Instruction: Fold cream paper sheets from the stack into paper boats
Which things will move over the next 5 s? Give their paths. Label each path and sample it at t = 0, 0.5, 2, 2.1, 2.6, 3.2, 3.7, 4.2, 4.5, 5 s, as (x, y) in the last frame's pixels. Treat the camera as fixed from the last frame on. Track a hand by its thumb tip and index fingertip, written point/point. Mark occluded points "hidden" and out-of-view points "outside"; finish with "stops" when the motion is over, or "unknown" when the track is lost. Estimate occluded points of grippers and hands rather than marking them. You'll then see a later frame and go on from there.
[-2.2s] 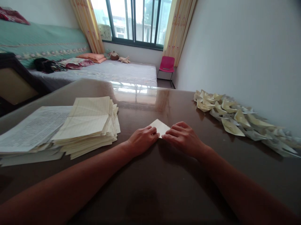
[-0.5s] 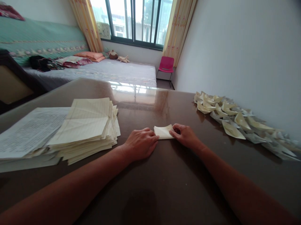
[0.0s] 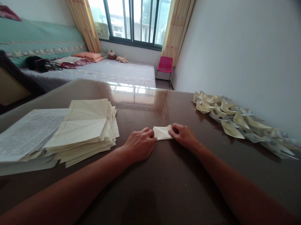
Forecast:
left hand: (156, 143)/(156, 142) (158, 144)/(163, 136) (159, 155)/(162, 153) (160, 155)/(161, 153) (154, 139)/(162, 137) (156, 141)/(159, 141) (154, 142)/(159, 140) (163, 151)/(168, 136) (163, 151)/(166, 137) (165, 153)/(167, 136)
right hand: (169, 131)/(173, 134) (168, 131)/(171, 134) (171, 132)/(174, 135) (171, 131)/(173, 134) (174, 139)/(173, 138) (168, 130)/(174, 132) (168, 129)/(173, 130) (167, 129)/(172, 130) (169, 129)/(171, 122) (163, 151)/(163, 133)

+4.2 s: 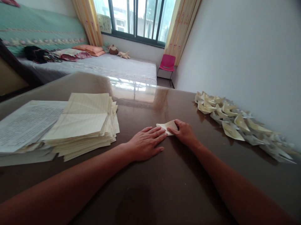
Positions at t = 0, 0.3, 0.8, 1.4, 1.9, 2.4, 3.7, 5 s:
folded cream paper sheet: (167, 128) (167, 129) (167, 129) (167, 130) (167, 128) (168, 125) (179, 148) (162, 130)
left hand: (164, 149)/(168, 134) (164, 149)/(167, 135) (165, 151)/(168, 135) (161, 151)/(163, 136) (158, 137)/(157, 131) (157, 137)/(161, 132) (164, 148)/(173, 147) (159, 144)/(159, 144)
right hand: (168, 128)/(172, 128) (169, 127)/(171, 121) (163, 149)/(163, 131) (166, 151)/(172, 131) (173, 131)/(174, 119) (177, 130)/(176, 130) (171, 135)/(167, 126) (169, 133)/(172, 136)

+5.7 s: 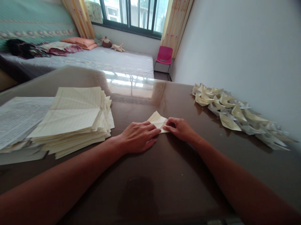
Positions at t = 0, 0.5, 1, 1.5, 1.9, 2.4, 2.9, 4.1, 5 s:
left hand: (156, 139)/(159, 135) (157, 140)/(160, 136) (160, 143)/(164, 134) (159, 142)/(163, 134) (152, 133)/(156, 129) (144, 130)/(152, 128) (151, 135)/(160, 130) (156, 130)/(151, 133) (156, 129)/(153, 129)
right hand: (164, 127)/(168, 129) (165, 127)/(168, 128) (165, 131)/(166, 132) (174, 130)/(172, 131) (167, 133)/(164, 132) (167, 129)/(167, 130) (169, 127)/(166, 129) (164, 134)/(165, 135) (163, 133)/(163, 134)

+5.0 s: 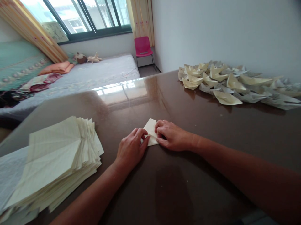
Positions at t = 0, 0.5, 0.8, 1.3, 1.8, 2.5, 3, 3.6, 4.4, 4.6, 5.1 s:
folded cream paper sheet: (151, 132) (151, 132) (151, 132) (151, 133) (151, 133) (152, 134) (152, 131) (160, 142) (156, 143) stops
left hand: (148, 138)/(146, 138) (150, 141)/(151, 140) (154, 151)/(157, 143) (157, 156)/(161, 143) (156, 154)/(161, 143) (151, 146)/(151, 136) (137, 136)/(142, 129) (148, 146)/(152, 139) (153, 155)/(154, 147) (155, 156)/(154, 144) (153, 151)/(155, 146)
right hand: (157, 139)/(158, 139) (156, 139)/(158, 139) (158, 137)/(159, 139) (161, 135)/(159, 139) (166, 140)/(161, 144) (161, 144)/(160, 141) (162, 130)/(159, 130) (160, 132)/(156, 137) (171, 147)/(160, 143) (172, 145)/(160, 144) (166, 146)/(163, 144)

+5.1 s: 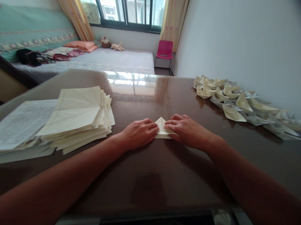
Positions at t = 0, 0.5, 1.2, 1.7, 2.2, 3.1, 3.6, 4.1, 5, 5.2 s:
folded cream paper sheet: (162, 129) (162, 129) (164, 129) (166, 128) (164, 128) (164, 128) (164, 128) (159, 132) (152, 134) (153, 134)
left hand: (158, 134)/(160, 132) (157, 126)/(158, 127) (160, 134)/(164, 130) (158, 135)/(168, 130) (158, 135)/(167, 130) (153, 133)/(161, 128) (153, 131)/(157, 129) (157, 128)/(160, 121) (155, 123)/(155, 122) (156, 124)/(157, 123)
right hand: (170, 134)/(166, 133) (167, 126)/(166, 130) (166, 126)/(168, 126) (173, 121)/(171, 122) (175, 136)/(172, 136) (172, 130)/(176, 132) (174, 130)/(175, 129) (166, 129)/(165, 125) (162, 125)/(160, 125) (162, 125)/(160, 126)

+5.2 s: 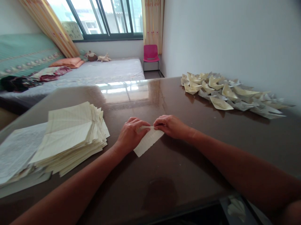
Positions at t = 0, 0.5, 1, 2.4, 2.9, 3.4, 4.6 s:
folded cream paper sheet: (148, 139) (147, 144) (154, 128) (162, 134) (163, 138) (162, 126) (157, 126)
left hand: (149, 128)/(150, 127) (151, 131)/(150, 133) (141, 119)/(143, 117) (151, 129)/(151, 131) (152, 130)/(151, 135) (151, 126)/(147, 120) (150, 134)/(153, 132)
right hand: (156, 128)/(154, 129) (153, 132)/(158, 133) (162, 123)/(162, 123) (156, 126)/(156, 124) (153, 128)/(156, 130) (162, 116)/(160, 118) (171, 129)/(163, 126)

